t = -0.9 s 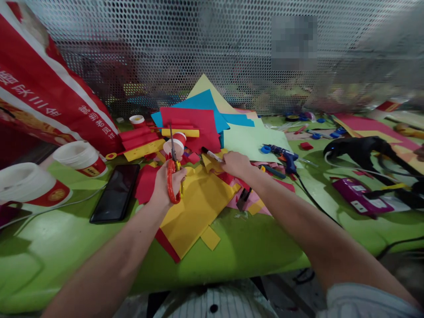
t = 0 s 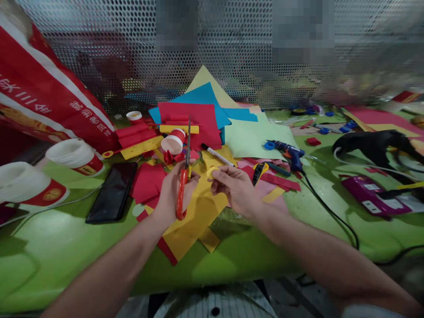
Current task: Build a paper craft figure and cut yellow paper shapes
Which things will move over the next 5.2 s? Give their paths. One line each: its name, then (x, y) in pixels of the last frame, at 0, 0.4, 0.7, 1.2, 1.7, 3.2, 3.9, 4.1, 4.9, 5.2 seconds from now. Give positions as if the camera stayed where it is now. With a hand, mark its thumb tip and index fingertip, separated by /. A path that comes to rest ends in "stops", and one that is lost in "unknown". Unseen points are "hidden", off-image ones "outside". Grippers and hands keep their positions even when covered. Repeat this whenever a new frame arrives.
red and yellow handled scissors: (187, 163) (200, 170) (208, 174) (210, 176) (209, 176) (205, 174) (196, 167) (197, 167) (206, 175) (209, 177)
small yellow paper cutout: (212, 175) (233, 157) (237, 159) (235, 161) (235, 162) (238, 160) (220, 177) (214, 180) (233, 161) (236, 161)
right hand: (213, 171)/(215, 175) (230, 160)/(230, 158) (235, 160)/(233, 163) (232, 163)/(233, 166) (232, 165)/(233, 168) (228, 164)/(230, 163) (215, 180)/(214, 172) (211, 190)/(208, 173) (229, 161)/(231, 163) (232, 163)/(236, 164)

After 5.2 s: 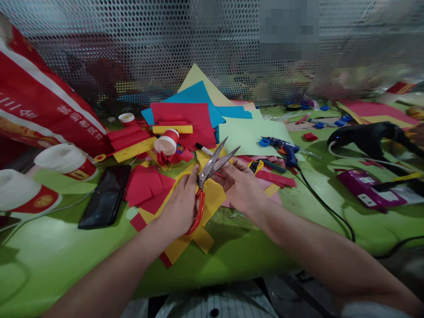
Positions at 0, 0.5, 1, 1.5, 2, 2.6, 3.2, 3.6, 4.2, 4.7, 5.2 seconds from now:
red and yellow handled scissors: (202, 178) (203, 178) (203, 179) (202, 179) (201, 177) (190, 170) (182, 168) (191, 172) (202, 177) stops
small yellow paper cutout: (226, 161) (226, 162) (226, 163) (227, 163) (228, 163) (206, 178) (202, 178) (221, 164) stops
left hand: (195, 198)/(201, 168) (196, 199)/(201, 168) (197, 198)/(202, 166) (194, 197)/(201, 165) (187, 192)/(199, 167) (206, 185)/(201, 171) (202, 183)/(194, 165) unknown
right hand: (222, 162)/(226, 164) (221, 164)/(223, 164) (220, 166)/(224, 166) (220, 166)/(224, 166) (220, 166)/(224, 165) (204, 189)/(199, 169) (201, 181)/(203, 182) (219, 163)/(223, 165) stops

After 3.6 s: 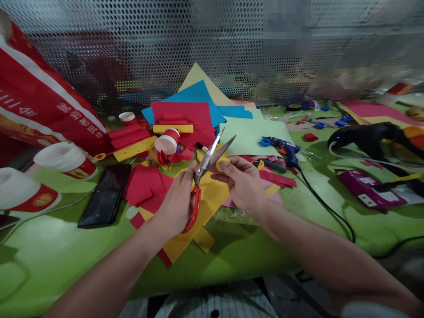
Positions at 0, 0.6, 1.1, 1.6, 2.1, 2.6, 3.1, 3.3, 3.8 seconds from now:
red and yellow handled scissors: (192, 171) (203, 176) (202, 176) (201, 176) (200, 177) (199, 177) (199, 177) (199, 176) (190, 171)

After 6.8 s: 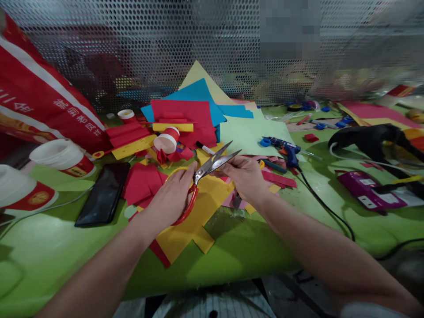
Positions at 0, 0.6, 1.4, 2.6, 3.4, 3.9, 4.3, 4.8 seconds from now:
red and yellow handled scissors: (197, 174) (197, 174) (195, 173) (181, 196) (161, 204) stops
small yellow paper cutout: (223, 160) (225, 160) (225, 158) (205, 150) (213, 169) stops
left hand: (184, 188)/(196, 165) (183, 188)/(194, 166) (178, 186)/(190, 165) (191, 178)/(192, 178) (212, 171)/(209, 174) (217, 179)/(213, 179) (211, 174)/(213, 179) (212, 176)/(210, 179)
right hand: (217, 163)/(214, 166) (215, 164)/(213, 167) (217, 158)/(216, 162) (205, 158)/(204, 161) (215, 172)/(215, 175) (214, 175)/(218, 176) (214, 175)/(215, 168) (210, 173)/(215, 180)

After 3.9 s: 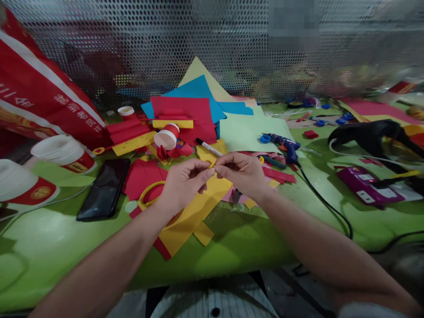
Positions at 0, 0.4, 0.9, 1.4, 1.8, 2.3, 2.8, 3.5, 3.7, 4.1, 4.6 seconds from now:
small yellow paper cutout: (213, 167) (212, 164) (212, 166) (211, 166) (213, 168) (197, 156) (199, 160) (203, 161) (203, 161) (201, 156) (212, 165)
creased square yellow paper sheet: (216, 148) (216, 148) (216, 148) (216, 148) (216, 148) (216, 148) (210, 154) (191, 154) (186, 150) hidden hidden
white marker with black cap: (209, 148) (209, 148) (209, 148) (209, 148) (209, 148) (207, 147) (207, 138) (206, 133) (206, 133) hidden hidden
left hand: (216, 173)/(212, 173) (210, 168)/(212, 173) (211, 170)/(209, 174) (214, 170)/(208, 173) (213, 174)/(208, 179) (194, 160)/(194, 164) (198, 163)/(196, 167) (204, 165)/(200, 166) (202, 164)/(199, 165) (197, 159)/(196, 159) (209, 169)/(208, 171)
right hand: (212, 168)/(217, 170) (213, 168)/(214, 162) (209, 166)/(214, 174) (210, 168)/(214, 169) (212, 173)/(216, 175) (216, 153)/(219, 149) (215, 148)/(214, 145) (202, 150)/(206, 151) (201, 148)/(204, 149) (213, 159)/(214, 171) (220, 162)/(223, 168)

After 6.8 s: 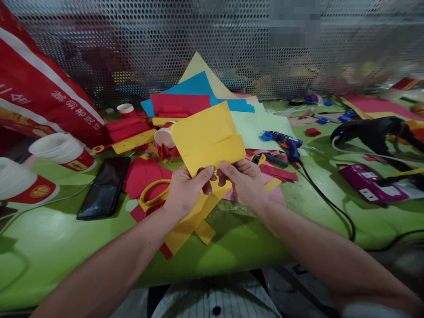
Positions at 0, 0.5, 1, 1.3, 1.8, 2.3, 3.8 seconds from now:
creased square yellow paper sheet: (207, 139) (207, 142) (206, 144) (203, 145) (195, 142) (198, 144) (195, 145)
right hand: (218, 164)/(219, 173) (218, 161)/(220, 172) (217, 162)/(220, 173) (223, 156)/(220, 170) (218, 165)/(224, 162) (220, 169)/(217, 172) (214, 168)/(217, 171)

